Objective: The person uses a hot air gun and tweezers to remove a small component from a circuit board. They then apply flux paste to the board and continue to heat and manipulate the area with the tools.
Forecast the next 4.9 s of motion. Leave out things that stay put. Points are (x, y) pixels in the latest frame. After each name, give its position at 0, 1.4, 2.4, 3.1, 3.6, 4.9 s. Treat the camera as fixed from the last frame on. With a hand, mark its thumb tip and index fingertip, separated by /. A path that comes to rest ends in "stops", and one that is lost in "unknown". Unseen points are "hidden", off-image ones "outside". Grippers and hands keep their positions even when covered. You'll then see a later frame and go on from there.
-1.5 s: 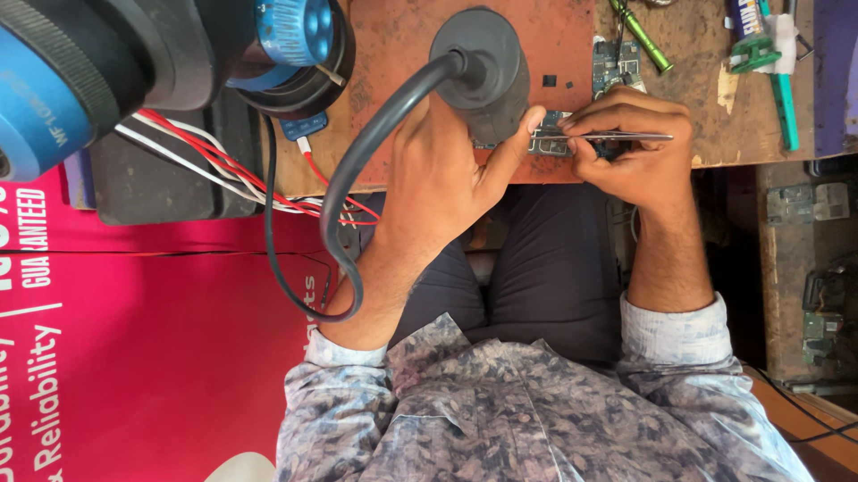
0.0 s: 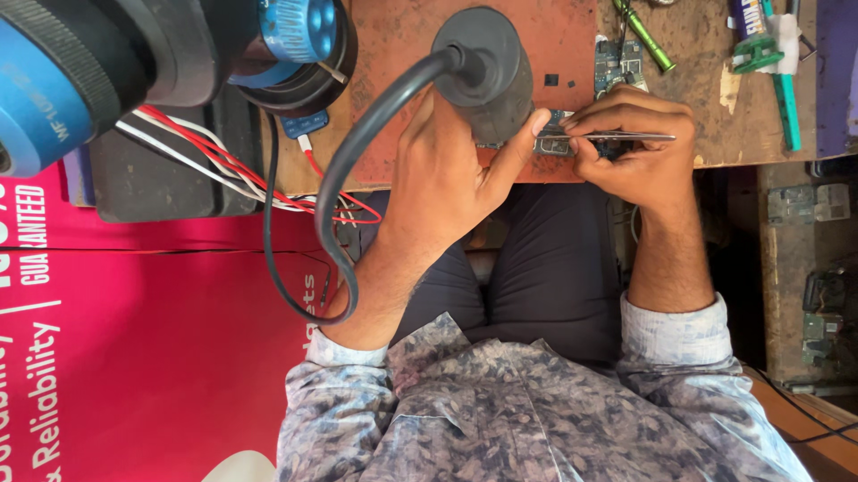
hot air gun: (488, 78) (491, 77) (487, 75) (366, 231) (360, 296) (371, 292)
metal tweezers: (611, 137) (611, 138) (612, 136) (653, 108) (726, 62) (764, 83)
left hand: (538, 123)/(491, 85) (539, 123)/(493, 86) (534, 125)/(488, 86) (436, 207)/(353, 194) (417, 286)/(327, 287) (420, 286)/(329, 305)
right hand: (573, 141)/(576, 126) (572, 141)/(575, 127) (574, 141)/(577, 126) (626, 102)/(634, 100) (755, 78)/(747, 84) (775, 86)/(778, 87)

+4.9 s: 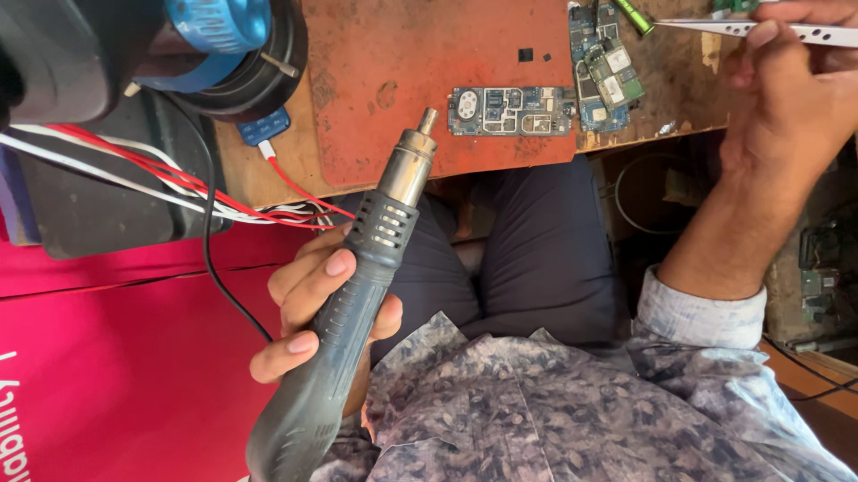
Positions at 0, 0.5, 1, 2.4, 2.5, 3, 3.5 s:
metal tweezers: (757, 29) (750, 61) (637, 62) (612, 78) (602, 73) (594, 96) (623, 75)
small square black chip: hidden (630, 51) (559, 28) (544, 31) (543, 20) (549, 32) (545, 36)
left hand: (403, 291)/(301, 326) (406, 288)/(309, 321) (407, 295)/(310, 336) (418, 287)/(317, 327) (417, 287)/(318, 327) (419, 286)/(316, 324) (420, 275)/(319, 310)
right hand: (770, 32)/(774, 32) (717, 72)/(720, 54) (616, 65)/(619, 40) (604, 89)/(588, 76) (603, 95)/(578, 78) (595, 112)/(577, 96) (618, 84)/(615, 66)

